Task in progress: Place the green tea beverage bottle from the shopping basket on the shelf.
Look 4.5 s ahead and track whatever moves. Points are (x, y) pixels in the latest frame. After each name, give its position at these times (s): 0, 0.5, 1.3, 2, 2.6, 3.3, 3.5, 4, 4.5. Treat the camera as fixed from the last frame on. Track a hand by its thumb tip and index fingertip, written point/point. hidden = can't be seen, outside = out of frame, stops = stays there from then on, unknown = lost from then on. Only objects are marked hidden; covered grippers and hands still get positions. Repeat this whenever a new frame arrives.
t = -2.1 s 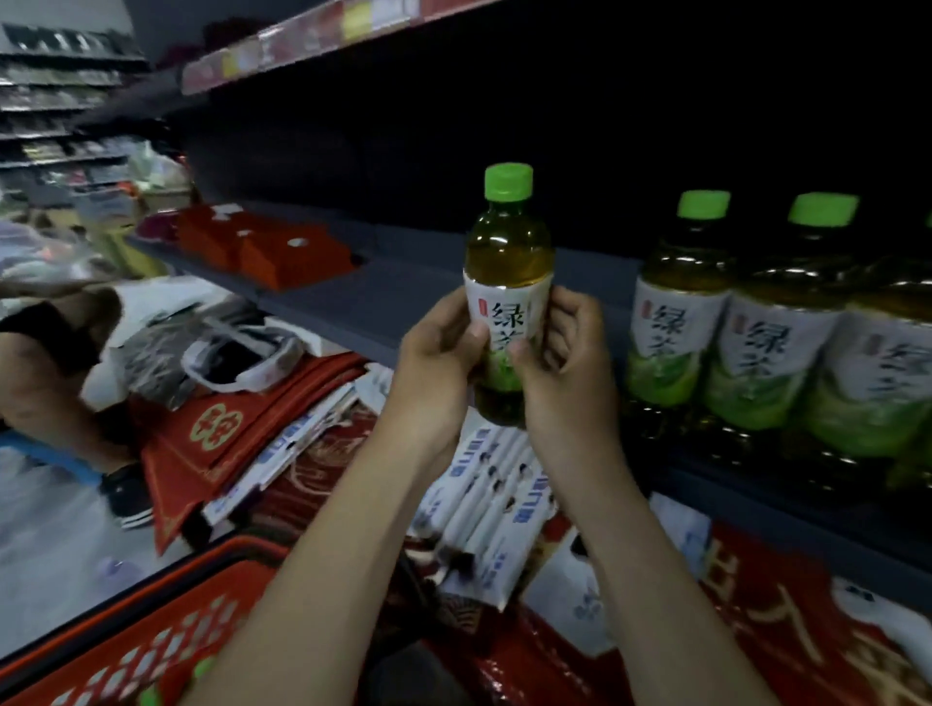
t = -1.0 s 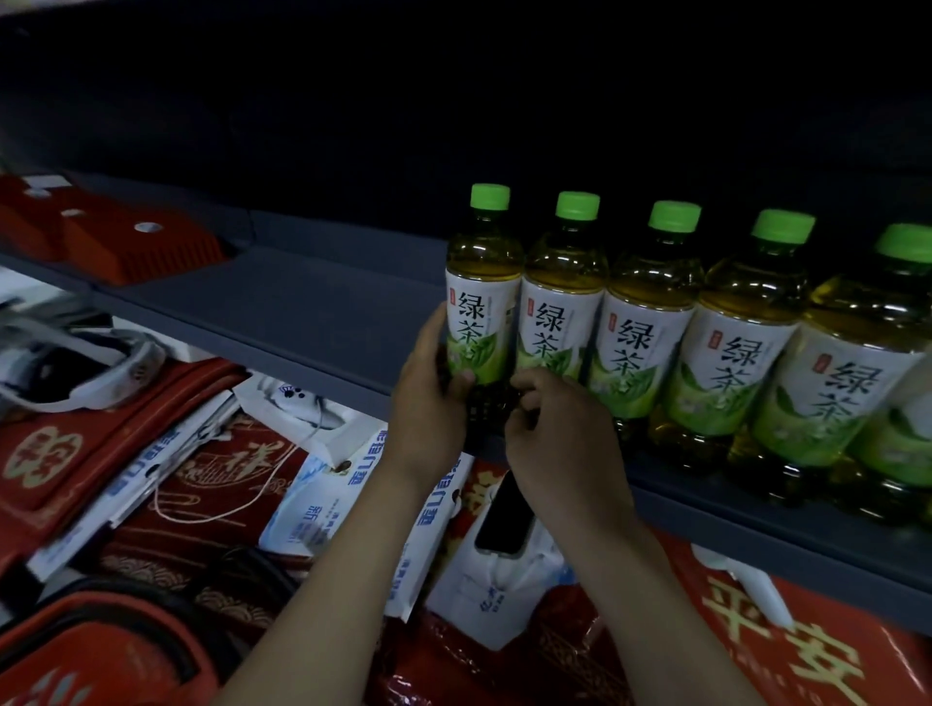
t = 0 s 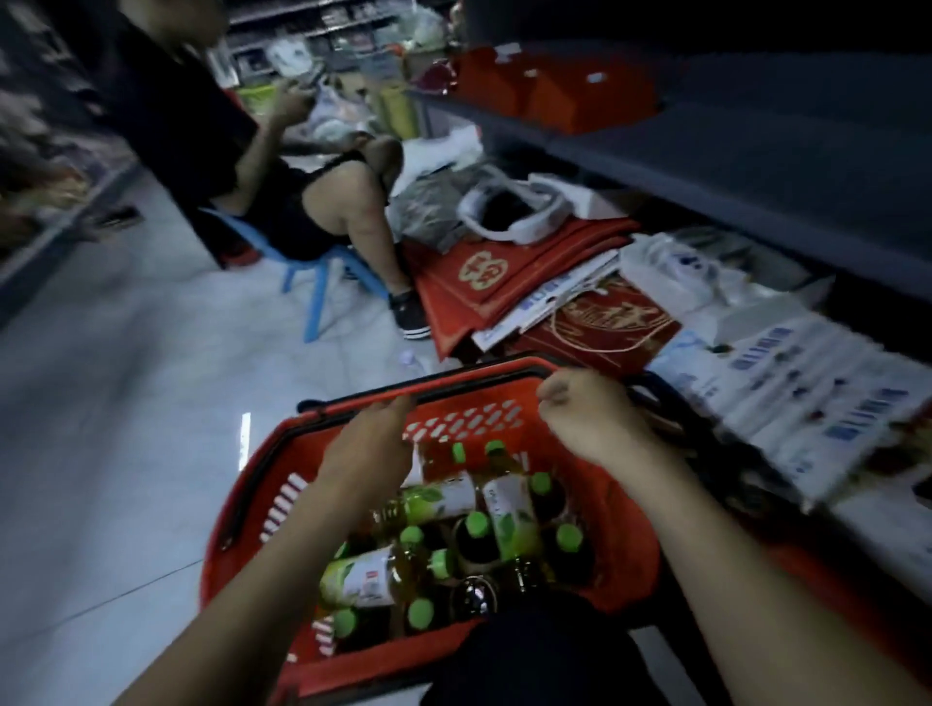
green tea bottle: (428, 461) (395, 465) (401, 465) (504, 358) outside outside outside hidden hidden
left hand: (406, 440)/(413, 395) (382, 486)/(375, 440) (388, 476)/(384, 458) (496, 396)/(507, 353) outside outside outside (492, 357)/(513, 314) (378, 588)/(384, 553)
right hand: (546, 403)/(535, 406) (428, 490)/(430, 484) (410, 493)/(404, 492) (507, 362)/(527, 324) outside outside outside (613, 299)/(589, 276) (434, 560)/(446, 545)

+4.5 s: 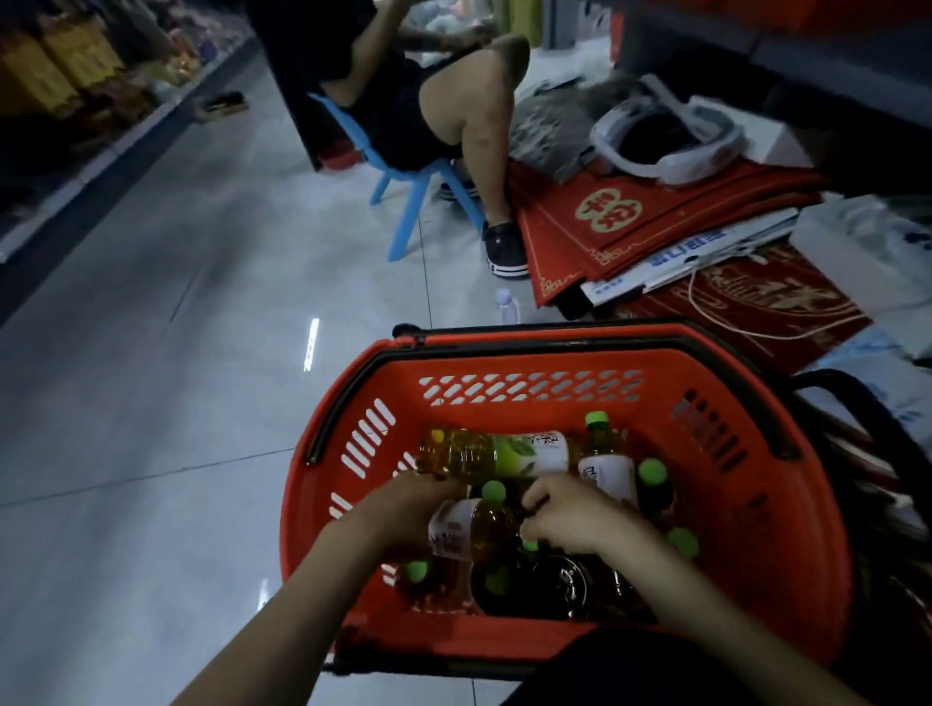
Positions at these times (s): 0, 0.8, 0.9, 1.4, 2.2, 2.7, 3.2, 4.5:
green tea bottle: (454, 528) (532, 461) (589, 440) outside hidden hidden hidden hidden
left hand: (457, 545)/(465, 508) (546, 487)/(525, 428) (608, 454)/(579, 396) outside unknown
right hand: (525, 534)/(535, 517) (563, 463)/(566, 417) (599, 461)/(602, 405) outside unknown

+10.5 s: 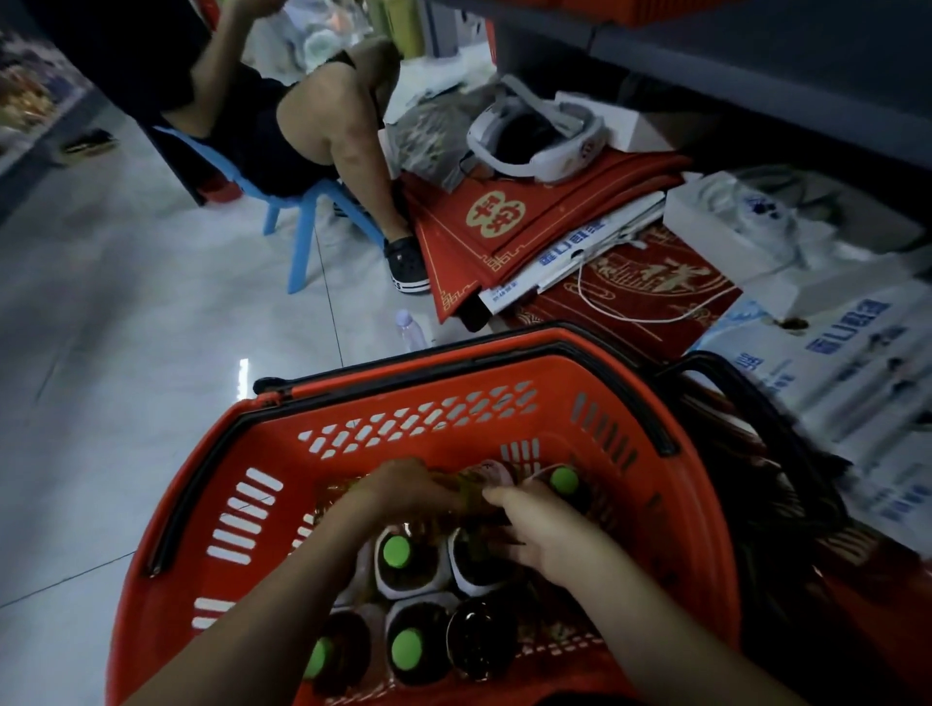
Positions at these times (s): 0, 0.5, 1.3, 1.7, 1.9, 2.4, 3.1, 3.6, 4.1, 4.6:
green tea bottle: (463, 492) (492, 509) hidden hidden hidden hidden hidden hidden hidden hidden
green tea bottle: hidden (391, 508) (391, 508) (391, 508) (391, 508) (391, 508) (391, 508) (391, 508) (391, 508) (443, 492)
left hand: (478, 505)/(447, 506) (508, 572)/(473, 545) unknown
right hand: (485, 491)/(486, 474) (471, 496)/(480, 503) unknown

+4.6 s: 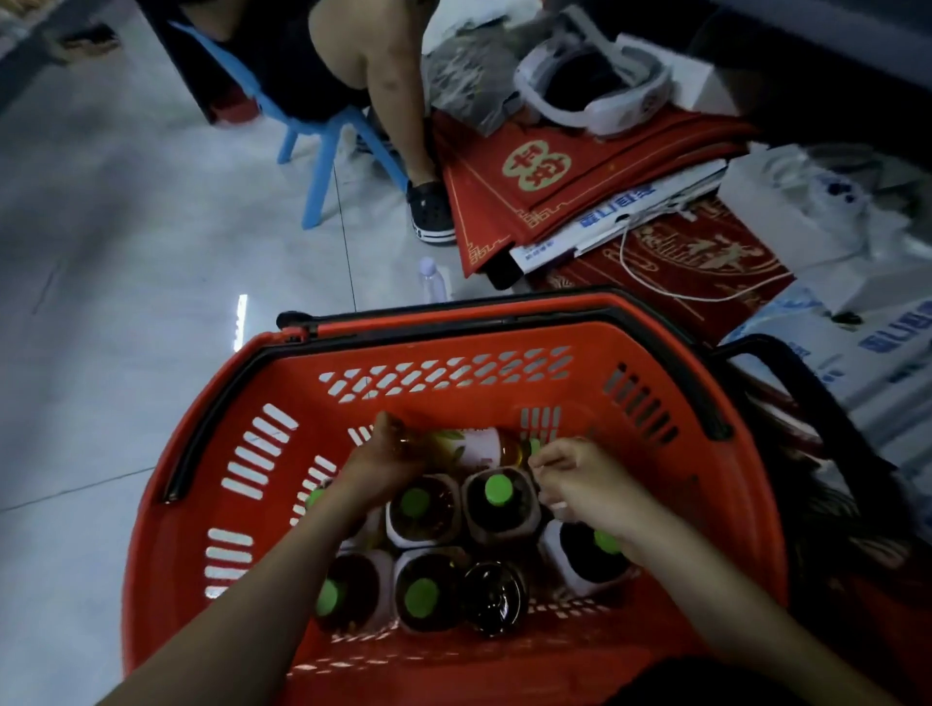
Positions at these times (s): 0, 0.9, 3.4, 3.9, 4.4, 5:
green tea bottle: (463, 448) (494, 438) hidden hidden hidden hidden
green tea bottle: (492, 597) (492, 597) hidden hidden (488, 586) (507, 583)
left hand: (438, 466)/(413, 424) (483, 435)/(436, 417) unknown

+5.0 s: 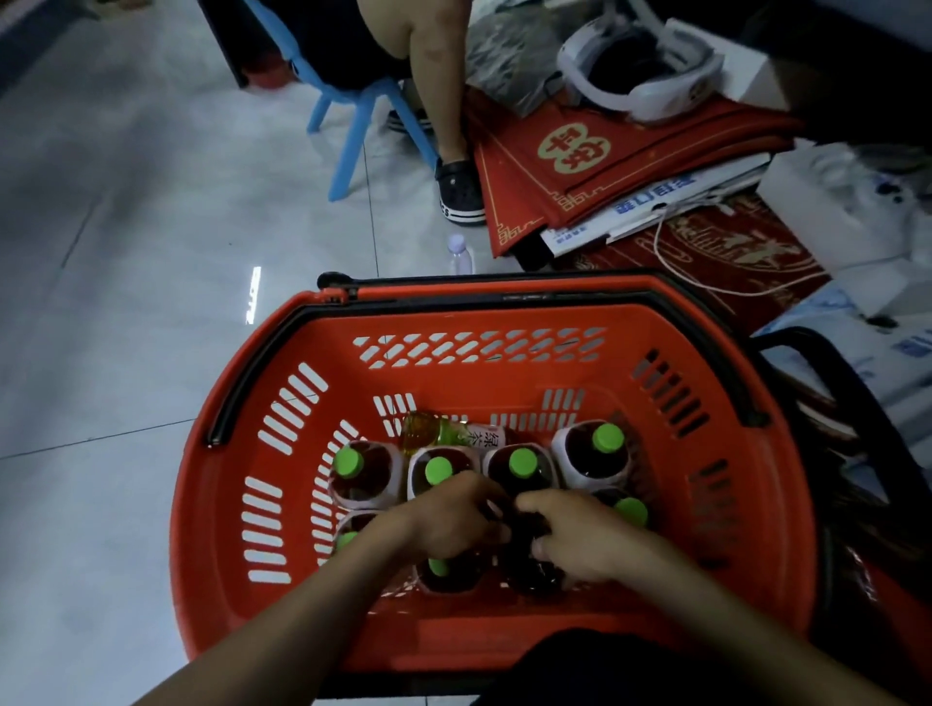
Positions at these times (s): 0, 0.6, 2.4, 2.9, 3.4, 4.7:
green tea bottle: (527, 550) (736, 483) hidden hidden hidden hidden
left hand: (500, 530)/(515, 524) (663, 422)/(681, 468) unknown
right hand: (527, 537)/(501, 523) (821, 534)/(777, 478) unknown

